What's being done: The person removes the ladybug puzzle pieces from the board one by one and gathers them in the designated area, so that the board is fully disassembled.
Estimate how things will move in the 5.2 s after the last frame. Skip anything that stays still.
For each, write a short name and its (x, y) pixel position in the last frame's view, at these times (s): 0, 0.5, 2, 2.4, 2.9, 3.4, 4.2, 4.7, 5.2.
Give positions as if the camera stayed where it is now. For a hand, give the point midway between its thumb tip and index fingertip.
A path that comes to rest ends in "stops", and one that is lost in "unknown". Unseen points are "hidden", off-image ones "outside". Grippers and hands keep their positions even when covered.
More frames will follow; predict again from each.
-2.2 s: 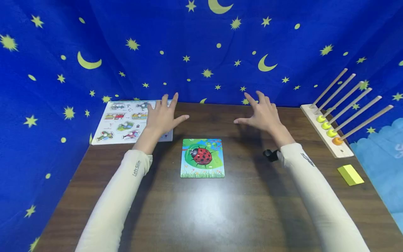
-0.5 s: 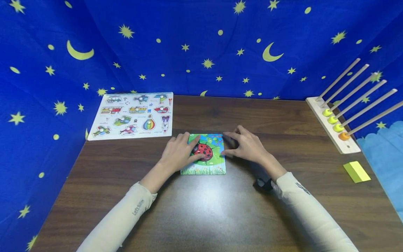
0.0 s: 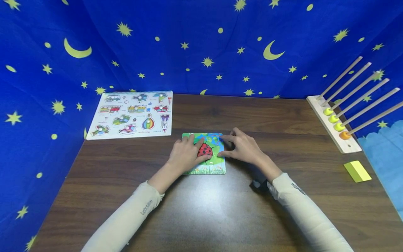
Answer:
blue and green corner puzzle piece: (216, 140) (216, 140) (216, 140) (215, 140) (215, 140) (221, 141) (267, 140) (281, 142) (280, 142)
right hand: (218, 146) (217, 146) (215, 144) (215, 144) (214, 143) (222, 142) (268, 142) (282, 143) (279, 142)

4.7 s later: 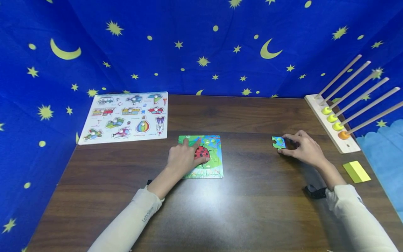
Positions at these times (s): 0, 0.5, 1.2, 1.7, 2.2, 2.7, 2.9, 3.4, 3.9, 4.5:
left hand: (203, 149) (203, 149) (189, 150) stops
right hand: (280, 144) (277, 143) (225, 147) (204, 147) (202, 147) stops

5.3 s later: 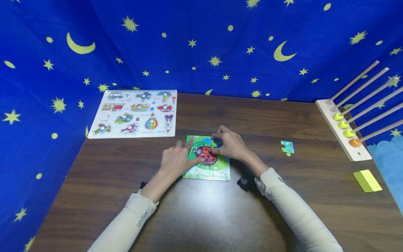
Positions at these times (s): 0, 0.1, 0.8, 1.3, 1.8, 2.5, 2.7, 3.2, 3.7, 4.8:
blue, green and red edge puzzle piece: (208, 143) (208, 143) (208, 143) (211, 143) (240, 143) (264, 143) (265, 143) (265, 143) hidden (264, 143)
right hand: (209, 146) (209, 145) (208, 145) (214, 144) (242, 144) (267, 144) (268, 144) (265, 143) (234, 148) (198, 147)

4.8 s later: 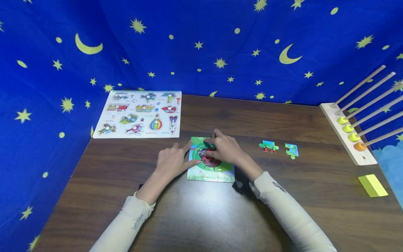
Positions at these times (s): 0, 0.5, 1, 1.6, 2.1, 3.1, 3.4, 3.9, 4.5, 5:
green corner puzzle piece with ladybug head: (198, 143) (198, 143) (198, 143) (200, 144) (199, 143) (233, 142) (245, 142) (248, 143) stops
left hand: (194, 151) (195, 151) (195, 151) (195, 152) (195, 151) (195, 151) (195, 151) (196, 151) (200, 152) (215, 162)
right hand: (202, 148) (202, 148) (202, 147) (201, 147) (200, 148) (234, 143) (246, 143) (249, 143) (232, 157) (226, 162)

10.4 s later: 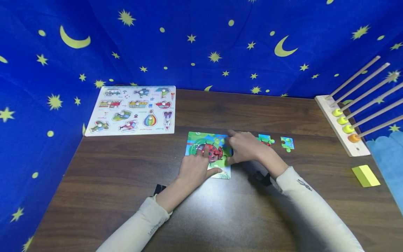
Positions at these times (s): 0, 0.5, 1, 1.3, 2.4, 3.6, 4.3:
red and green edge puzzle piece: (222, 153) (262, 158) (291, 163) stops
left hand: (213, 158) (214, 159) (214, 159) (214, 159) (196, 156) stops
right hand: (227, 156) (265, 159) (293, 166) (293, 165) (236, 157) (207, 154) (207, 157)

